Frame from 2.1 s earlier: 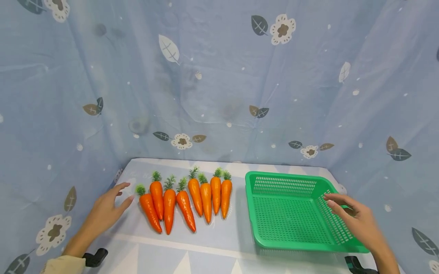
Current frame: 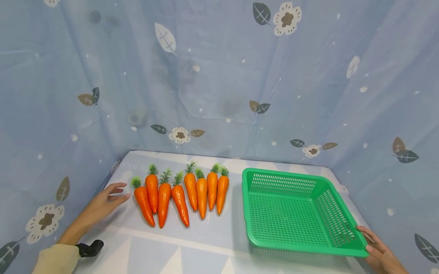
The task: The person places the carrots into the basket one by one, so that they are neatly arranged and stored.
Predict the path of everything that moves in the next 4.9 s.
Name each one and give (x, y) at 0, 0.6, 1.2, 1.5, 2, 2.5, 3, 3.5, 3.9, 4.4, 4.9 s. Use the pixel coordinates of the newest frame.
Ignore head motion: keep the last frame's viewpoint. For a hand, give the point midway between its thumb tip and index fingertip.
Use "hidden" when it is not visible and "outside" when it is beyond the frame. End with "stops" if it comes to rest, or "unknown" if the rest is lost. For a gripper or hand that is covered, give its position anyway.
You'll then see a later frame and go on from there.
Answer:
left hand: (126, 190) (126, 188) (131, 187) (130, 187) (130, 187) (133, 188) (137, 187) (139, 189) (141, 191) stops

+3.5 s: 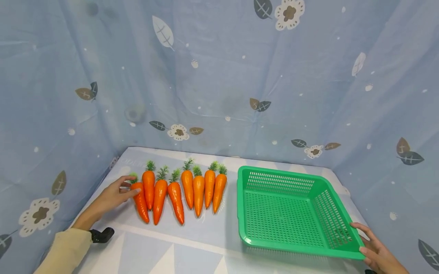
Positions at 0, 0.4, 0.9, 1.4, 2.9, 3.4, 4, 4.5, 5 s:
orange carrot with green top: (140, 200) (141, 201) (138, 203) (138, 203) (152, 184) (169, 181) (182, 182) (189, 184) (200, 182)
left hand: (135, 185) (138, 188) (136, 191) (138, 191) (152, 167) (168, 164) (181, 166) (189, 168) (200, 166)

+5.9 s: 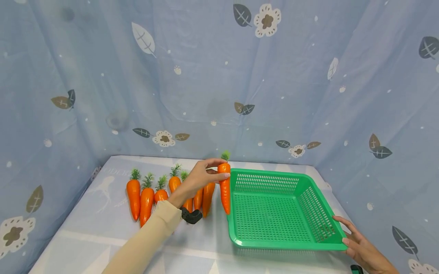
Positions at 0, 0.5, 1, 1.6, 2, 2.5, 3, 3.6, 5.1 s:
orange carrot with green top: (225, 186) (245, 189) (252, 192) (267, 192) (278, 194) (293, 203) (291, 208) (291, 212) (302, 220)
left hand: (226, 170) (246, 173) (252, 176) (269, 176) (280, 179) (296, 189) (295, 196) (294, 199) (294, 203)

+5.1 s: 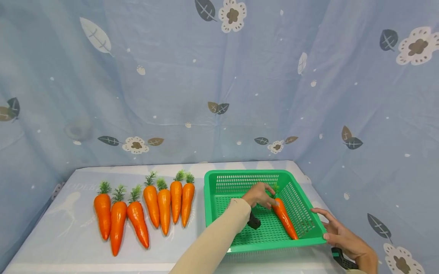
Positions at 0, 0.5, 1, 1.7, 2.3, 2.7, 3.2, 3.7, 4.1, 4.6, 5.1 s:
left hand: (275, 200) (278, 191) (261, 174) (201, 169) (156, 182) (124, 190) (103, 199) (99, 203) (95, 204) (100, 201) (102, 200)

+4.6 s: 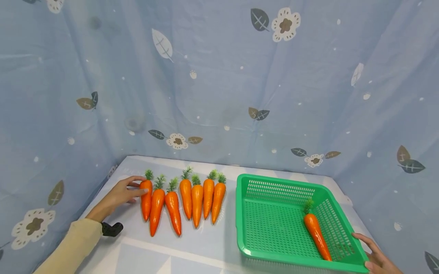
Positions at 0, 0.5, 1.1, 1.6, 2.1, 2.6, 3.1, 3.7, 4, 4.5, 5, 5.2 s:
orange carrot with green top: (146, 199) (146, 199) (146, 201) (143, 204) (143, 204) (139, 200) (144, 193) (152, 192) (158, 193) (162, 196) (176, 195) (181, 194)
left hand: (144, 186) (146, 186) (146, 186) (145, 188) (147, 189) (141, 183) (144, 175) (152, 174) (156, 175) (162, 176) (170, 174) (175, 174)

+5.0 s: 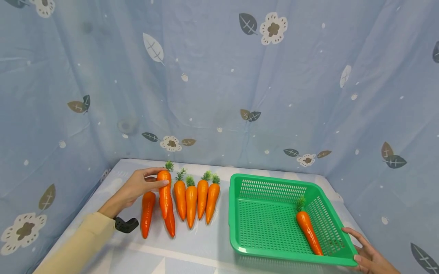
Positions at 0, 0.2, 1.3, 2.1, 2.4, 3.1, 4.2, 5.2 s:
orange carrot with green top: (165, 193) (169, 192) (203, 189) (232, 193) (242, 194) (261, 202) (291, 221) (292, 228)
left hand: (164, 176) (169, 176) (205, 171) (235, 176) (245, 177) (267, 187) (296, 209) (295, 216)

